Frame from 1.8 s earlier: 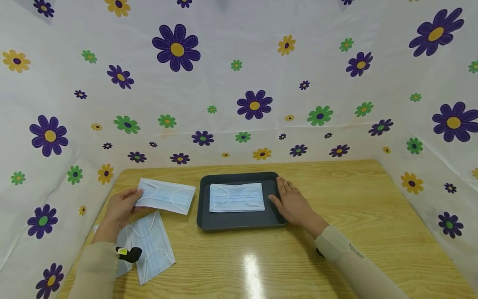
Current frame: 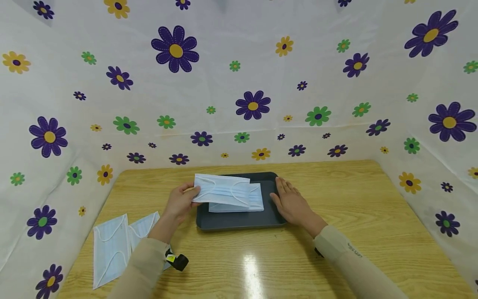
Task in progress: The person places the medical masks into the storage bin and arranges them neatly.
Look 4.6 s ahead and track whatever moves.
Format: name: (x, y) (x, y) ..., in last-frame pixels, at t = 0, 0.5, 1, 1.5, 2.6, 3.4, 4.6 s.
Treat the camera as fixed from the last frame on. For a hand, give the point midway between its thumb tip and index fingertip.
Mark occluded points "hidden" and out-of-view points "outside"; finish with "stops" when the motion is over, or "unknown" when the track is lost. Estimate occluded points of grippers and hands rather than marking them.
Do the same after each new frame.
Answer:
light blue medical mask: (222, 190) (230, 191) (236, 192) (236, 194) stops
light blue medical mask: (145, 233) (145, 233) (145, 233) (145, 233) (145, 233) (145, 233) (152, 246)
left hand: (203, 184) (212, 185) (217, 185) (214, 186) (213, 189) (183, 190) (161, 213)

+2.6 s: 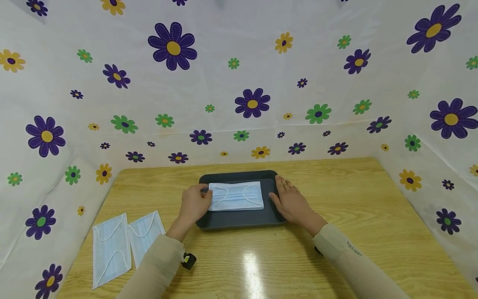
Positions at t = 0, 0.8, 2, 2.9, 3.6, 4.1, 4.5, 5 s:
light blue medical mask: (148, 236) (148, 236) (150, 248) (154, 246) (162, 235) (160, 240) (159, 232) (164, 226)
left hand: (213, 187) (183, 189) (160, 212) (160, 214) (153, 210) (154, 220) (150, 214) (151, 210)

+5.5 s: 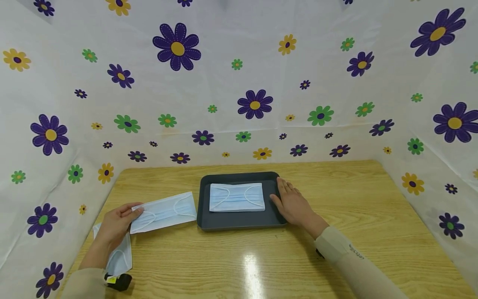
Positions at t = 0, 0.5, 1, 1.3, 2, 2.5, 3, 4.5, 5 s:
light blue medical mask: (164, 213) (164, 206) (163, 201) (169, 199) (190, 193) (208, 189) (225, 191) (237, 195) (237, 196)
left hand: (150, 204) (151, 196) (149, 193) (155, 190) (175, 183) (192, 179) (209, 179) (218, 179) (216, 180)

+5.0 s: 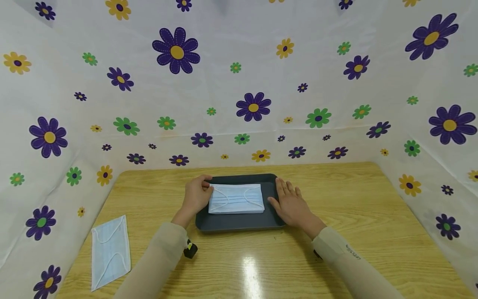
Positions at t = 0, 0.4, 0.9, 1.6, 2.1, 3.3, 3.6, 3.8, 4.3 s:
light blue medical mask: (111, 252) (111, 252) (111, 252) (111, 252) (111, 252) (112, 253) (112, 252) (112, 251) (120, 244)
left hand: (215, 181) (215, 181) (211, 179) (172, 186) (145, 201) (97, 240) (101, 243) (102, 241) (108, 229)

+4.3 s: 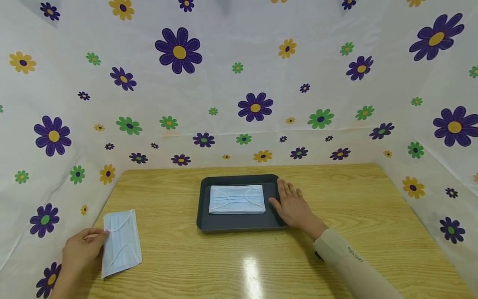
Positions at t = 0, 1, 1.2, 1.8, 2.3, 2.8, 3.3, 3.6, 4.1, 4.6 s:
light blue medical mask: (121, 243) (130, 242) (132, 237) (138, 237) (143, 227) (147, 211) (160, 208) (169, 200) (187, 192) (205, 187)
left hand: (110, 228) (111, 229) (107, 231) (119, 230) (124, 220) (134, 209) (144, 201) (154, 193) (171, 184) (189, 181)

